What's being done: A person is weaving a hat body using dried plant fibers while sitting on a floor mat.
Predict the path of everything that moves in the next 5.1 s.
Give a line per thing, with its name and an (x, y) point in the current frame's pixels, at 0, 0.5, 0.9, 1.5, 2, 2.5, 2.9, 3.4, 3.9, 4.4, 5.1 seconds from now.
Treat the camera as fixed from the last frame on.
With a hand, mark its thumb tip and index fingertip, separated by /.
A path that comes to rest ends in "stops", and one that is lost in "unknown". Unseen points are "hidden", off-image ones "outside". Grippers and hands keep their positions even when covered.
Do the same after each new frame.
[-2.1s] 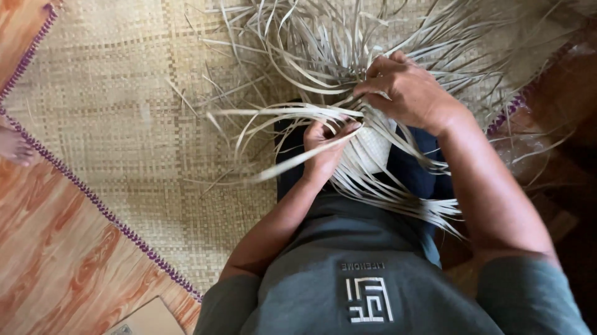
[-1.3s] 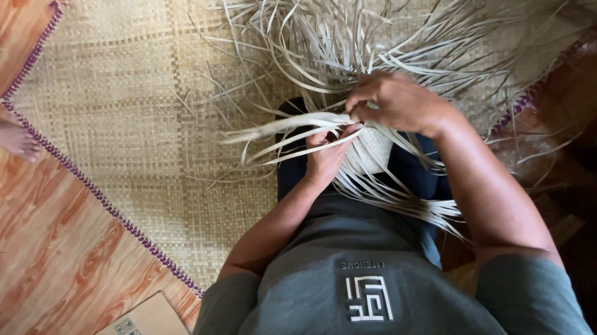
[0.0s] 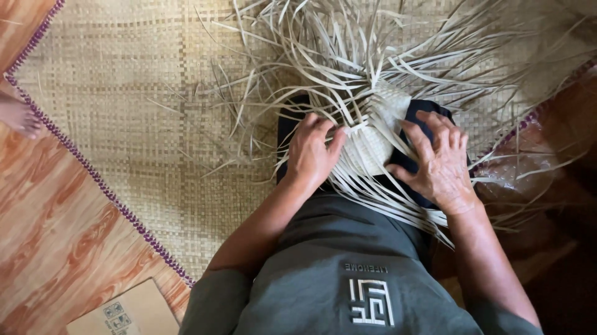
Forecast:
left hand: (345, 132)/(336, 129) (339, 132)/(341, 131) (339, 132)/(342, 131) (341, 142)/(345, 139) (345, 140)/(348, 135) (352, 139)/(356, 134) (348, 131)/(351, 134) (346, 130)/(349, 128) (361, 133)/(359, 140) (348, 127)/(349, 123) (363, 139)/(355, 127)
right hand: (389, 167)/(401, 121) (369, 157)/(366, 125) (373, 155)/(377, 140) (352, 135)/(349, 132) (352, 128)/(352, 129) (358, 145)/(352, 147) (349, 110)/(337, 94) (362, 137)/(353, 141) (352, 113)/(337, 90) (368, 135)/(362, 141) (363, 121)/(357, 115)

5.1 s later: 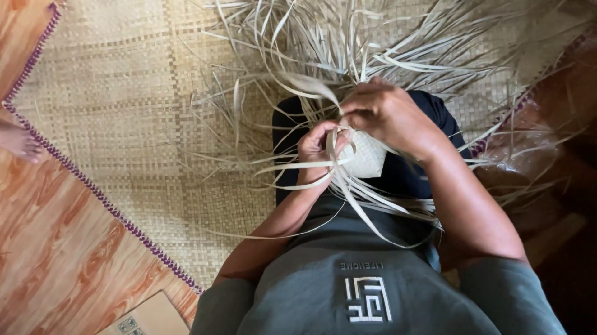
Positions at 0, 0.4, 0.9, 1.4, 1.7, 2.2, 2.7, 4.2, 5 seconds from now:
partly woven straw hat body with loose fiber strands: (364, 133) (368, 128) (373, 133) (376, 133) (379, 132) (381, 136) (376, 134) (384, 128) (386, 122)
left hand: (353, 138)/(344, 126) (356, 135)/(352, 138) (362, 135)/(357, 143) (370, 138)/(365, 139) (378, 137)/(373, 137) (376, 146)/(373, 140) (356, 128)/(360, 137) (290, 100)/(297, 95) (322, 165)/(325, 147)
right hand: (348, 120)/(341, 115) (364, 169)/(358, 162) (377, 139)/(382, 132) (380, 132)/(382, 134) (383, 151)/(394, 148) outside/(574, 53) (386, 152)/(394, 132) (527, 210)/(573, 197) (380, 190)/(396, 177)

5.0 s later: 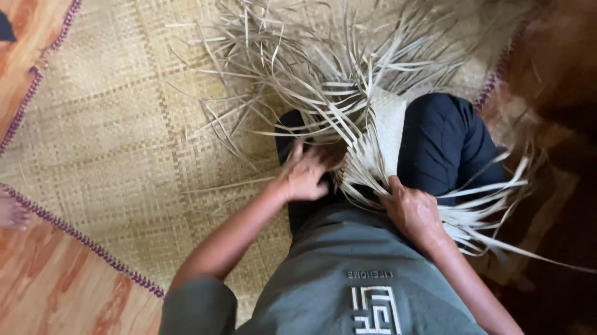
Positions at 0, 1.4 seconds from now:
left hand: (320, 184)/(322, 167) (364, 145)/(363, 142)
right hand: (379, 204)/(394, 189) (365, 210)/(368, 196)

